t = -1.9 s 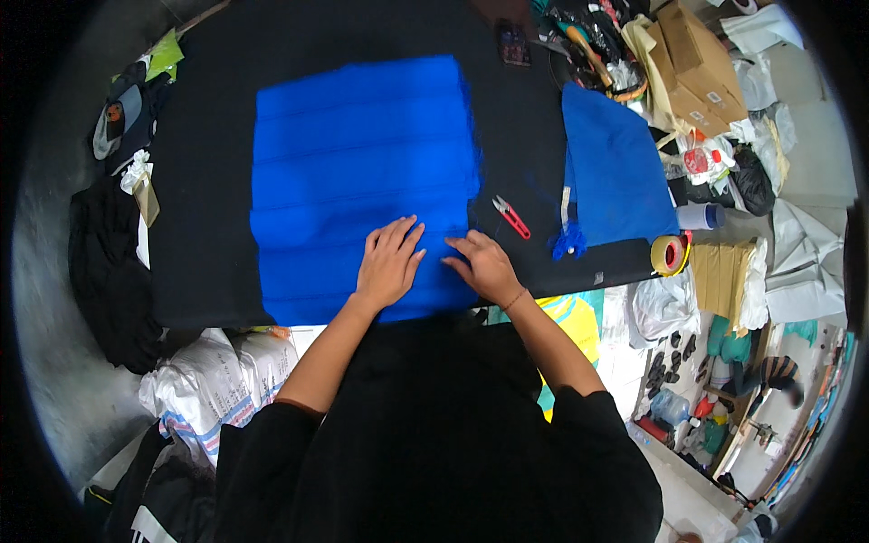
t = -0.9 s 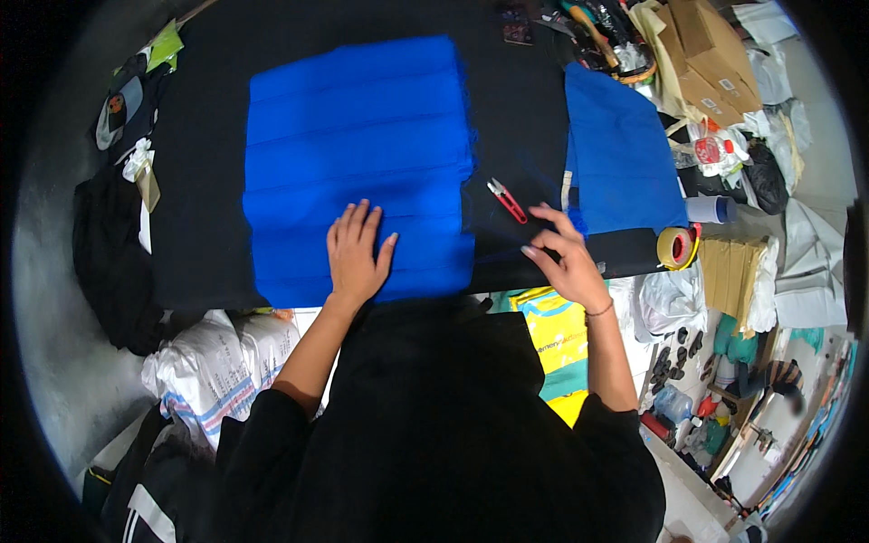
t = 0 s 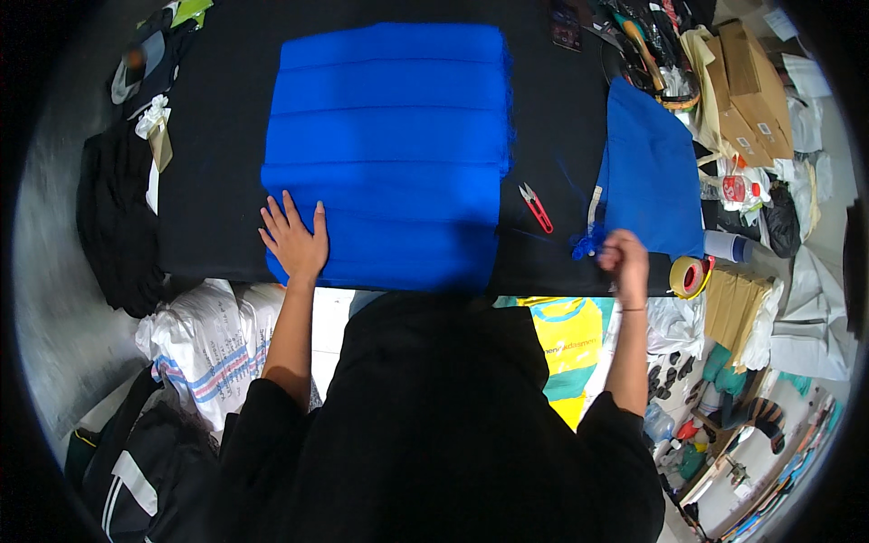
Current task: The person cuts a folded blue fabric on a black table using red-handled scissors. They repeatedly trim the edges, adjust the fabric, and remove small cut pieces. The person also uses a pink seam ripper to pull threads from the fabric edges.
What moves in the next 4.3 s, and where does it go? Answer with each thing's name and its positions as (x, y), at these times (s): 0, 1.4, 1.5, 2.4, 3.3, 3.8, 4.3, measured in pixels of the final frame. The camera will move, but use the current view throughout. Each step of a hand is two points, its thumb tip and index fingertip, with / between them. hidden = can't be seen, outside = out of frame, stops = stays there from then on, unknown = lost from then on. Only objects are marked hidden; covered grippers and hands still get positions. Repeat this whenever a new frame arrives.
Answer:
small bunch of blue threads: (602, 250) (632, 243) (629, 237) (573, 255) (558, 252) (644, 238) (519, 230)
left hand: (317, 208)/(282, 194) (337, 203)/(292, 194) (338, 203)/(293, 193) unknown
right hand: (608, 241)/(597, 239) (629, 229)/(622, 231) (636, 242)/(635, 236) (580, 272)/(581, 255) (557, 272)/(569, 262) (651, 216)/(647, 222) (522, 244)/(534, 252)

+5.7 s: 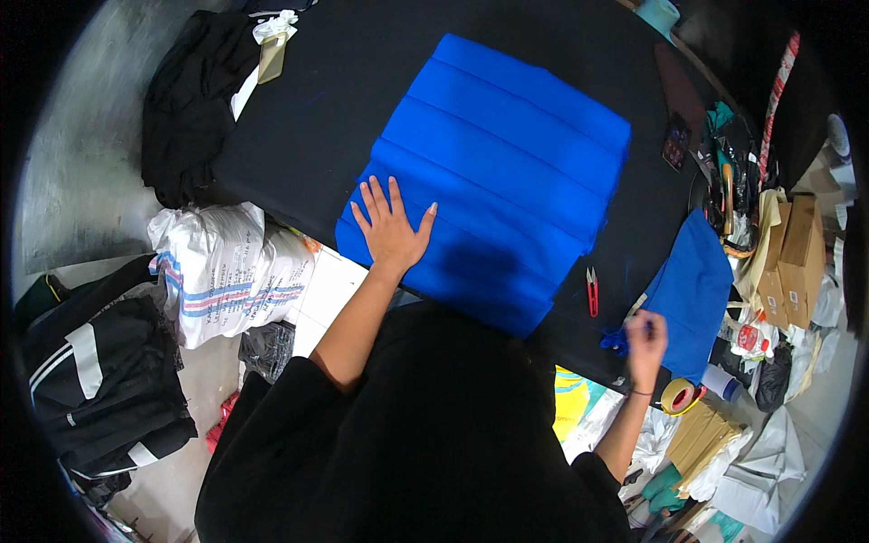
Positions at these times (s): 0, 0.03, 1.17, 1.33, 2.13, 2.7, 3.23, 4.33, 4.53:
small bunch of blue threads: (642, 330) (626, 328) (637, 333) (642, 336) (655, 352) (589, 324) (586, 301) hidden hidden
right hand: (631, 320)/(638, 318) (619, 326)/(628, 322) (655, 318)/(651, 324) (663, 325)/(658, 323) (677, 339)/(669, 344) (579, 329)/(581, 336) (591, 283)/(587, 299) (541, 275)/(549, 288) (538, 281)/(551, 288)

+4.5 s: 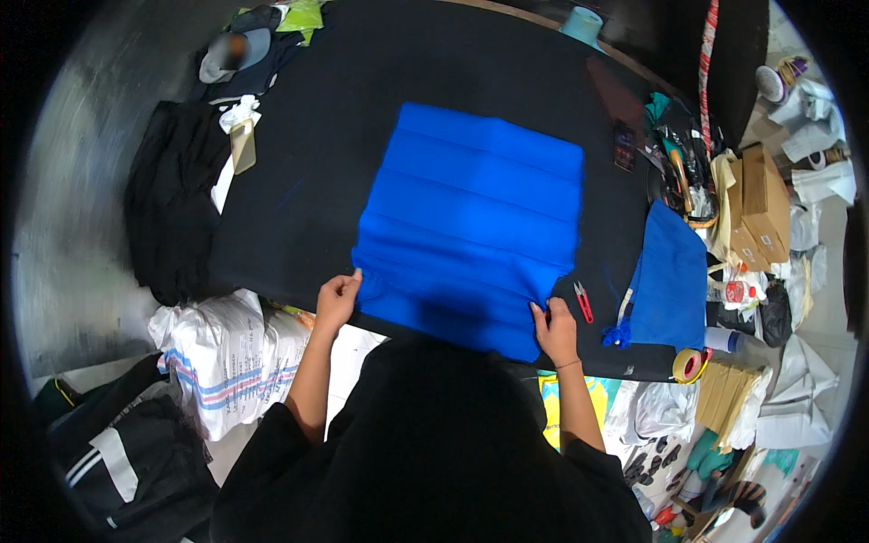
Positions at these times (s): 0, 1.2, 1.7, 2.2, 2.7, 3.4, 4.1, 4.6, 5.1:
small bunch of blue threads: hidden hidden hidden (629, 337) (648, 332) (637, 324) (652, 340) (654, 349) (651, 362)
left hand: (358, 271)/(357, 284) (330, 282)/(331, 283) (418, 268)/(404, 237) (410, 264)/(399, 234) unknown
right hand: (533, 307)/(546, 309) (518, 313)/(544, 310) (576, 301)/(572, 307) (603, 337)/(613, 329) (618, 305)/(613, 306) (607, 307)/(597, 315) (613, 332)/(624, 331) (615, 354)/(633, 330) (620, 344)/(627, 344)

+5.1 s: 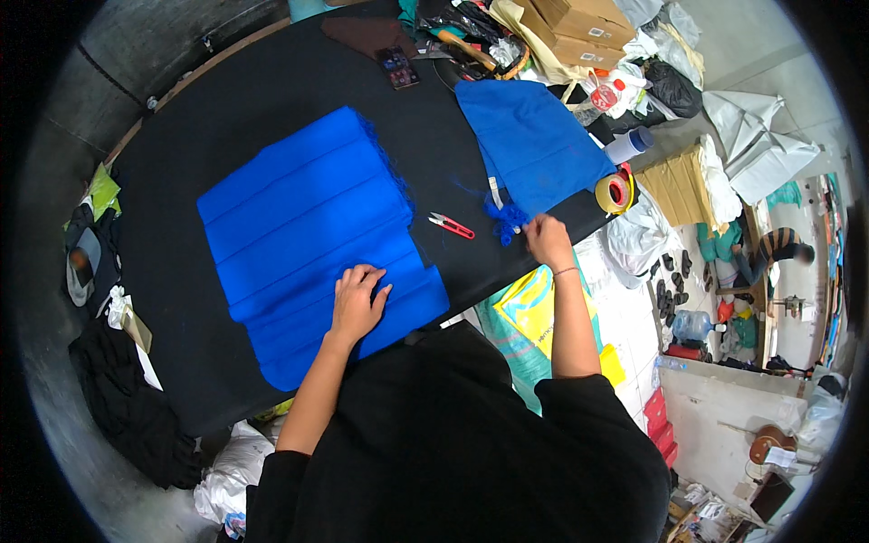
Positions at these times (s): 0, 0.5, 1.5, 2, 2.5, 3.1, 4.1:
red thread snips: (452, 225) (452, 225) (452, 225) (438, 241) (430, 252) (429, 252) (448, 281)
left hand: (388, 289)/(383, 272) (390, 290)/(384, 267) (402, 286)/(394, 264) (410, 298)/(408, 282) (411, 302)/(412, 285) (412, 302)/(414, 285) (425, 314)/(414, 267)
right hand: (527, 229)/(534, 224) (537, 220)/(549, 234) (489, 214)/(495, 193) (440, 245)/(442, 238) (422, 245)/(434, 255) (419, 246)/(428, 255) (438, 276)/(444, 285)

